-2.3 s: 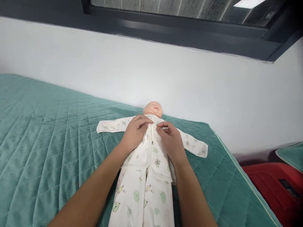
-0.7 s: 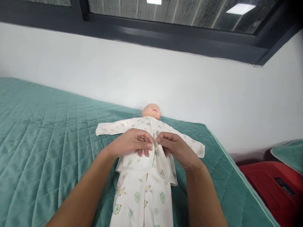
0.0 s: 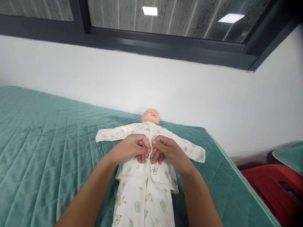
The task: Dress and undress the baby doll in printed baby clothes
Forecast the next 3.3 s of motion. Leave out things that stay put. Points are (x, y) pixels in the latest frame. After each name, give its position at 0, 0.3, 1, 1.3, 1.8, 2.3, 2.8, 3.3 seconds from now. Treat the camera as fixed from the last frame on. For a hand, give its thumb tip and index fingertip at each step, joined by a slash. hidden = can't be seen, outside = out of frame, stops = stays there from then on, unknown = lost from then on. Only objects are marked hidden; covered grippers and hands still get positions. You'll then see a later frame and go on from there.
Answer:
left hand: (150, 151)/(148, 150) (153, 150)/(148, 151) (144, 153)/(148, 147) (147, 151)/(148, 148) (131, 129)/(132, 124) (110, 139)/(107, 130) (98, 139)/(104, 129) (96, 141)/(101, 131)
right hand: (153, 138)/(155, 149) (155, 136)/(155, 147) (154, 138)/(154, 149) (163, 130)/(162, 140) (163, 135)/(163, 128) (192, 156)/(194, 147) (198, 161)/(200, 152) (198, 160)/(200, 151)

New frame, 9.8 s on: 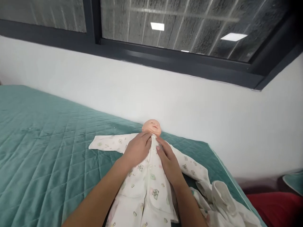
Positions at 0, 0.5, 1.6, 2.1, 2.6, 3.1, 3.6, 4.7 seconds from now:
left hand: (152, 138)/(156, 136) (151, 138)/(157, 137) (151, 148)/(154, 147) (154, 150)/(154, 151) (152, 159)/(151, 162) (150, 169)/(153, 167) (151, 171)/(155, 166) (151, 168)/(154, 167)
right hand: (159, 146)/(157, 137) (158, 146)/(154, 138) (156, 163)/(155, 150) (156, 162)/(154, 151) (156, 166)/(159, 147) (154, 166)/(159, 147) (154, 166)/(159, 147) (152, 168)/(153, 157)

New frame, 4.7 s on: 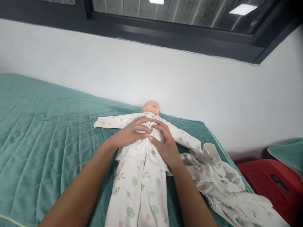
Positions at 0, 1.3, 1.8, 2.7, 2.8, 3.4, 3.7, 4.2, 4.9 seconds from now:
printed baby shirt: (149, 137) (128, 126) (122, 131) (119, 132) (120, 132) (120, 133) (121, 133) (120, 136) (124, 136)
left hand: (150, 135)/(153, 135) (124, 109)/(127, 113) (116, 119)/(120, 117) (116, 117)/(116, 116) (117, 117)/(116, 116) (118, 117)/(117, 115) (118, 116)/(118, 115) (118, 115)/(119, 115) (111, 119)/(119, 112)
right hand: (151, 136)/(152, 127) (180, 127)/(170, 127) (180, 134)/(181, 133) (182, 137)/(183, 134) (184, 140)/(185, 137) (172, 124)/(168, 122) (180, 122)/(175, 118) (123, 121)/(120, 117) (129, 118)/(128, 116)

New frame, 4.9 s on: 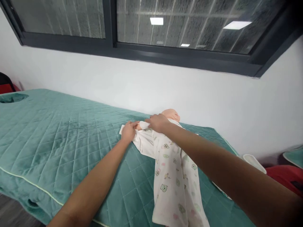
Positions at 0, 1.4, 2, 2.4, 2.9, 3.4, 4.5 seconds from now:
printed baby shirt: (144, 142) (143, 146) (190, 141) (194, 144) (192, 146) (190, 151) (186, 150)
baby doll: (169, 129) (170, 130) (170, 130) (170, 130) (166, 127) (162, 129) (152, 125)
left hand: (132, 127)/(138, 121) (140, 129)/(144, 122) (150, 132)/(155, 124) (191, 137)/(188, 137) (185, 135)/(185, 134) (187, 145)/(189, 141) (177, 128)/(181, 128)
right hand: (149, 126)/(148, 124) (185, 135)/(181, 129) (193, 139)/(188, 132) (194, 137)/(190, 132) (200, 139)/(196, 133) (196, 137)/(192, 134) (198, 135)/(196, 133)

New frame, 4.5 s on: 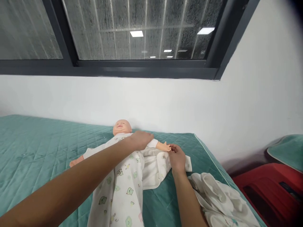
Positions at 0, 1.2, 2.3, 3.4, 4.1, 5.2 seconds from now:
printed baby shirt: (156, 167) (165, 161) stops
printed baby pants: (121, 189) (122, 180) (114, 189) outside outside outside
baby doll: (122, 142) (135, 141) stops
left hand: (143, 144)/(149, 142) (116, 141)/(117, 140) (124, 148)/(127, 149) (104, 184)/(107, 177) (111, 175)/(112, 171) (108, 211)/(106, 202)
right hand: (168, 148)/(168, 145) (141, 145)/(143, 138) (129, 159)/(134, 142) (133, 161)/(136, 161) (138, 186)/(143, 192) (143, 187)/(143, 178)

